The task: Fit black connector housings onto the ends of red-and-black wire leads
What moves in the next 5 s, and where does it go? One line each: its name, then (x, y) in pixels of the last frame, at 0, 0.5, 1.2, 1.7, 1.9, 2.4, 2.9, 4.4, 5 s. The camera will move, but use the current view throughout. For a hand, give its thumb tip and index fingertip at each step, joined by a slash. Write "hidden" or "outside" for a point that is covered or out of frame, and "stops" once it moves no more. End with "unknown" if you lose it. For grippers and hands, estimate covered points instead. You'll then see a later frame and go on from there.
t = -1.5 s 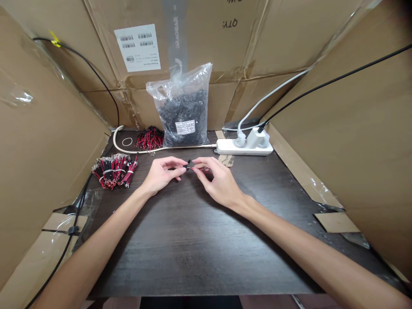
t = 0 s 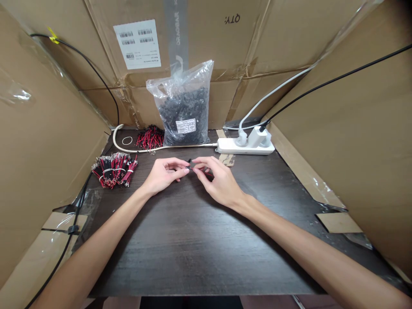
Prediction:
bundle of red-and-black wire leads: (130, 172) (130, 172) (130, 172) (130, 172) (130, 172) (130, 172) (130, 172) hidden (160, 166)
left hand: (192, 172)/(190, 167) (193, 175)/(192, 170) (193, 176)/(193, 173) (191, 174)/(189, 169) (189, 173)/(188, 167) (181, 167)/(181, 163) (186, 162)/(184, 156) (134, 165)/(129, 167) (154, 172)/(162, 167)
right hand: (197, 170)/(192, 164) (197, 172)/(192, 164) (197, 173)/(190, 166) (195, 171)/(191, 162) (194, 170)/(190, 165) (198, 164)/(195, 163) (195, 167)/(193, 161) (194, 170)/(188, 173) (195, 169)/(190, 171)

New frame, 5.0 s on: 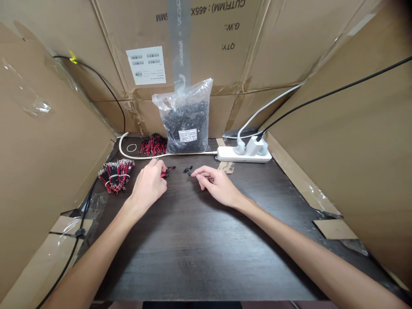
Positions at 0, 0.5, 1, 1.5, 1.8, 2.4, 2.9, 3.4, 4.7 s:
bundle of red-and-black wire leads: (164, 173) (191, 183) (193, 178) (192, 177) (193, 175) stops
white rubber band: hidden (189, 184) (191, 179) (190, 179) (190, 175) (189, 175) (188, 177) (187, 174) hidden
left hand: (158, 178)/(166, 173) (193, 187)/(195, 182) (195, 183)/(188, 179) (197, 181)/(195, 176) (195, 180)/(191, 175) (194, 178)/(191, 173) (198, 181)/(195, 174) (192, 178)/(186, 173) (194, 179)/(191, 173)
right hand: (197, 176)/(192, 178) (190, 186)/(187, 180) (195, 175)/(193, 176) (194, 176)/(193, 176) (197, 171)/(197, 173) stops

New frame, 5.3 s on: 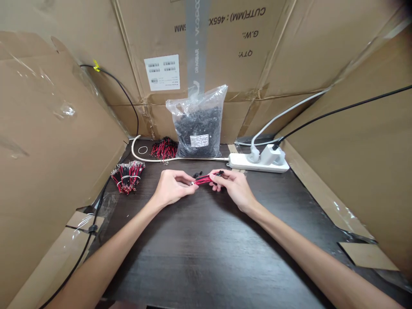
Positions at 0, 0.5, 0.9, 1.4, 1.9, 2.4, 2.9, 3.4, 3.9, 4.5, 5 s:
bundle of red-and-black wire leads: (203, 180) (204, 179) (202, 182) (203, 184) (202, 183) (201, 183) (201, 184) (201, 187) (203, 189) stops
white rubber band: (194, 183) (195, 182) (191, 182) (191, 184) (192, 182) (191, 182) (190, 182) (185, 185) (179, 175) (151, 151) (149, 151)
left hand: (198, 189)/(196, 183) (202, 188)/(197, 179) (198, 187)/(196, 183) (199, 188)/(196, 183) (196, 188)/(194, 181) (194, 192)/(193, 178) (193, 188)/(190, 181) (188, 186)/(184, 183) (180, 170)/(176, 169) (148, 153)/(153, 144) (157, 151)/(161, 151)
right hand: (208, 175)/(208, 178) (209, 175)/(208, 178) (206, 180)/(206, 179) (202, 184)/(197, 182) (205, 182)/(199, 180) (205, 181)/(200, 180) (205, 182)/(200, 180) (203, 185)/(198, 184) (202, 193)/(198, 186) (199, 199)/(198, 188) (206, 196)/(199, 185)

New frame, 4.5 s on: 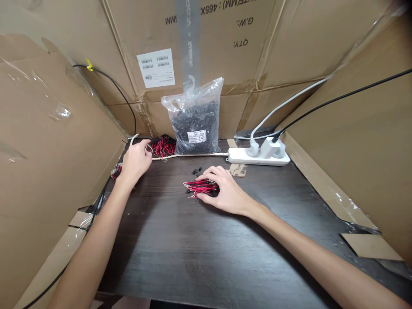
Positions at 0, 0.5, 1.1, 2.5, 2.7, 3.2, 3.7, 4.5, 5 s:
bundle of red-and-black wire leads: (201, 186) (202, 187) (201, 187) (203, 189) (201, 189) (202, 195) stops
left hand: (146, 152)/(151, 142) (155, 149)/(159, 149) (180, 194)/(184, 190) (201, 194)/(204, 190) (202, 192)/(205, 191) (200, 181)/(203, 182) (187, 168)/(189, 169) (192, 174)/(191, 176) (191, 174)/(187, 176)
right hand: (199, 195)/(197, 184) (206, 192)/(198, 181) (206, 187)/(200, 184) (217, 163)/(205, 158) (215, 168)/(208, 164) (208, 172)/(207, 173) (210, 170)/(211, 172) (209, 183)/(207, 181) (216, 189)/(210, 188)

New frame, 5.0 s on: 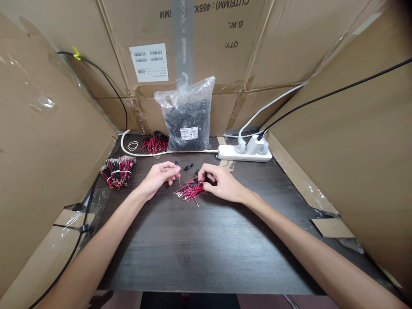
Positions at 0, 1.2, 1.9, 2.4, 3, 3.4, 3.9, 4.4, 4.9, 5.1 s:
red-and-black wire lead: (179, 178) (181, 178) (191, 171) (193, 170) (196, 173) stops
black connector housing: (176, 163) (175, 164) (178, 168) (183, 170) (191, 175) stops
left hand: (183, 169)/(179, 172) (183, 171)/(178, 171) (185, 171)/(180, 167) (190, 175)/(184, 169) (197, 181)/(192, 173) (194, 178)/(190, 171) stops
right hand: (206, 184)/(201, 183) (197, 175)/(198, 179) (199, 165)/(202, 163) (197, 170)/(203, 166) (195, 174)/(202, 170) (194, 175)/(197, 163) (196, 174)/(197, 170) stops

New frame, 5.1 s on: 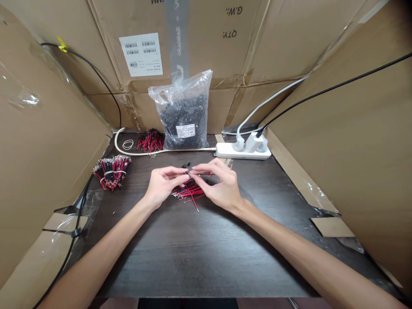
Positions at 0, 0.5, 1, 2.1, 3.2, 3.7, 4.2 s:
red-and-black wire lead: (196, 173) (199, 174) (195, 174) (191, 175) (189, 164) (191, 169) (197, 166)
black connector housing: (189, 173) (189, 172) (188, 173) (186, 174) (180, 167) (187, 170) (188, 170)
left hand: (191, 178)/(188, 171) (190, 176)/(190, 171) (189, 176)/(189, 171) (191, 176)/(186, 173) (182, 167)/(175, 166) (189, 172)/(182, 170) (190, 175)/(187, 170)
right hand: (195, 174)/(191, 171) (196, 173)/(194, 170) (195, 175)/(193, 174) (193, 177)/(188, 167) (196, 164)/(200, 165) (191, 169)/(190, 171) (194, 167)/(193, 169)

